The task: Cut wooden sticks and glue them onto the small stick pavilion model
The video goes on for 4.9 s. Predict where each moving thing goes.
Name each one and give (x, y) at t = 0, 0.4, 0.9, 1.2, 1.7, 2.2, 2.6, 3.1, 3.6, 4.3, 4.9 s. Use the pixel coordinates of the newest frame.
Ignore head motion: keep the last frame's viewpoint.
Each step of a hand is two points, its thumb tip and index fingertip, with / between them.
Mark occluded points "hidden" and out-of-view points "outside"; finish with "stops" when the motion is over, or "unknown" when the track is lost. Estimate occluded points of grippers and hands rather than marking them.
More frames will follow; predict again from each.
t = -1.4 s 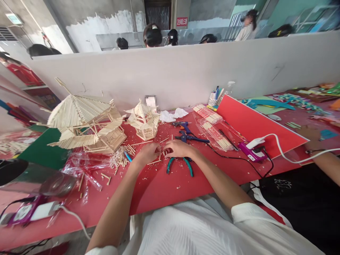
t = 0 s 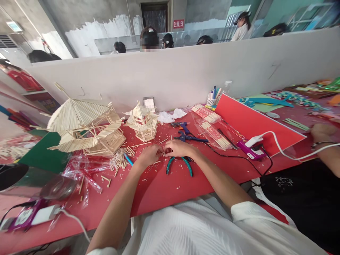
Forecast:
left hand: (158, 155)/(162, 154) (158, 155)/(164, 154) (155, 148)/(158, 149) (152, 148)/(155, 148) (153, 147)/(156, 148) (160, 149)/(163, 150) (162, 144)/(164, 144) (162, 143)/(165, 141) (148, 141)/(149, 142) (130, 145)/(130, 147) (170, 143)/(171, 144)
right hand: (166, 155)/(166, 154) (167, 149)/(164, 150) (164, 149)/(163, 150) (163, 150)/(162, 151) (163, 148)/(163, 149) (167, 142)/(166, 142) (166, 143)/(165, 142) (164, 140)/(164, 138) (166, 139)/(167, 137) (184, 117)/(184, 132) (182, 124)/(182, 140)

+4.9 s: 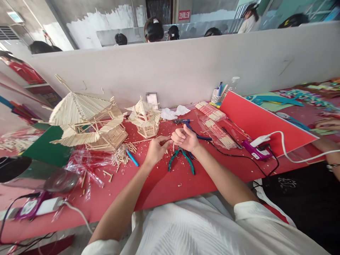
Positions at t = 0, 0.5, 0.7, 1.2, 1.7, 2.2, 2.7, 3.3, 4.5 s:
left hand: (173, 140)/(173, 141) (168, 138)/(169, 138) (166, 137)/(167, 137) (159, 134)/(160, 133) (137, 124)/(137, 126) (137, 128)/(137, 129) (114, 136)/(116, 140) (129, 143)/(128, 144) (135, 146)/(136, 148)
right hand: (186, 121)/(185, 137) (185, 121)/(183, 138) (184, 121)/(178, 134) (181, 123)/(170, 125) (180, 120)/(174, 125) (191, 114)/(186, 119) (192, 114)/(189, 120) (187, 117)/(184, 123) (175, 136)/(174, 136)

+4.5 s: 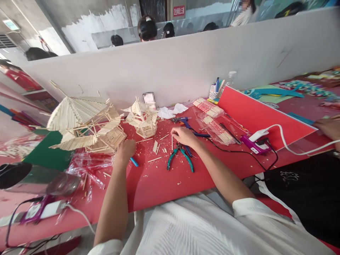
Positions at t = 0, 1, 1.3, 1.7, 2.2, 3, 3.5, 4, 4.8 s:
long wooden stick: (172, 141) (169, 132) (170, 131) (166, 129) (166, 130) (169, 128) (169, 128) stops
short wooden stick piece: hidden (148, 139) (160, 140) stops
left hand: (134, 147)/(135, 149) (150, 141)/(152, 142) (165, 141)/(163, 141) (165, 140)/(163, 141) (163, 142)/(160, 137) (163, 140)/(163, 139) (164, 140)/(162, 138) (164, 141)/(160, 136) (165, 142)/(159, 136)
right hand: (173, 135)/(172, 136) (173, 136)/(171, 130) (170, 132)/(169, 129) (165, 133)/(166, 131) (161, 140)/(162, 139) (164, 136)/(165, 132) (163, 137)/(164, 134) (161, 140)/(162, 138) (161, 140)/(162, 138)

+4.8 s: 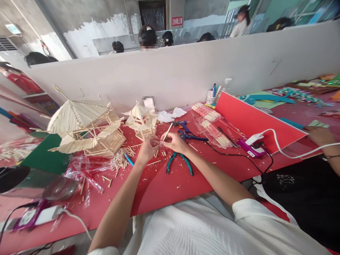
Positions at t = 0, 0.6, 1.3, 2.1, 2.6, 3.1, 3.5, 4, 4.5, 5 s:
blue-handled cutters: (194, 137) (194, 137) (194, 137) (194, 137) (194, 137) (194, 137) (194, 137) (194, 137) (185, 141) (178, 137)
long wooden stick: (167, 132) (169, 131) (170, 131) (171, 131) (169, 131) (170, 130) (169, 130) (166, 129) (166, 130) (162, 127)
left hand: (165, 145)/(159, 140) (164, 143)/(163, 144) (164, 141)/(162, 140) (163, 140)/(162, 141) (164, 142)/(163, 144) (164, 142)/(163, 143) (164, 142)/(163, 143) (161, 140)/(161, 142) (160, 140)/(160, 142) (158, 138)/(158, 140)
right hand: (161, 143)/(162, 141) (162, 141)/(163, 137) (163, 138)/(165, 135) (163, 138)/(165, 135) (161, 139)/(163, 136) (162, 139)/(164, 136) (162, 139)/(163, 135) (175, 130)/(173, 128) (181, 144)/(188, 136) (182, 140)/(178, 135)

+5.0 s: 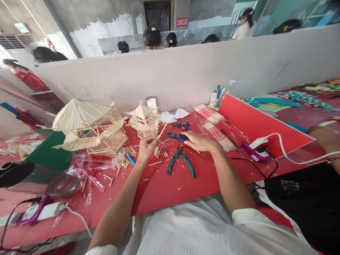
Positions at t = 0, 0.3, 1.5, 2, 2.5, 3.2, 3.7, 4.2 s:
blue-handled cutters: (181, 138) (176, 139) (171, 139) stops
right hand: (185, 141)/(180, 136) (182, 142)/(176, 138) (172, 145)/(169, 141) (171, 145)/(168, 142) (170, 145)/(168, 144) stops

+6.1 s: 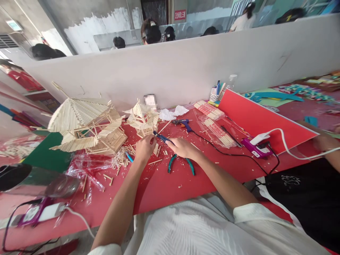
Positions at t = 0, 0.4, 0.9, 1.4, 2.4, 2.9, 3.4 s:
blue-handled cutters: (163, 138) (162, 139) (161, 137) (161, 137) (176, 128) (174, 134) (170, 144)
long wooden stick: (163, 129) (161, 129) (161, 129) (161, 128) (171, 123) (171, 126) (162, 130)
left hand: (153, 139)/(156, 139) (153, 140)/(154, 139) (153, 138)/(153, 137) (153, 139)/(153, 137) (157, 153)/(158, 156) (158, 147)/(158, 150) (163, 147)/(167, 140)
right hand: (166, 141)/(170, 149) (164, 143)/(166, 148) (165, 142)/(166, 147) (165, 142)/(167, 147) (178, 131)/(179, 137) (179, 137)/(182, 142) (174, 148)/(177, 148)

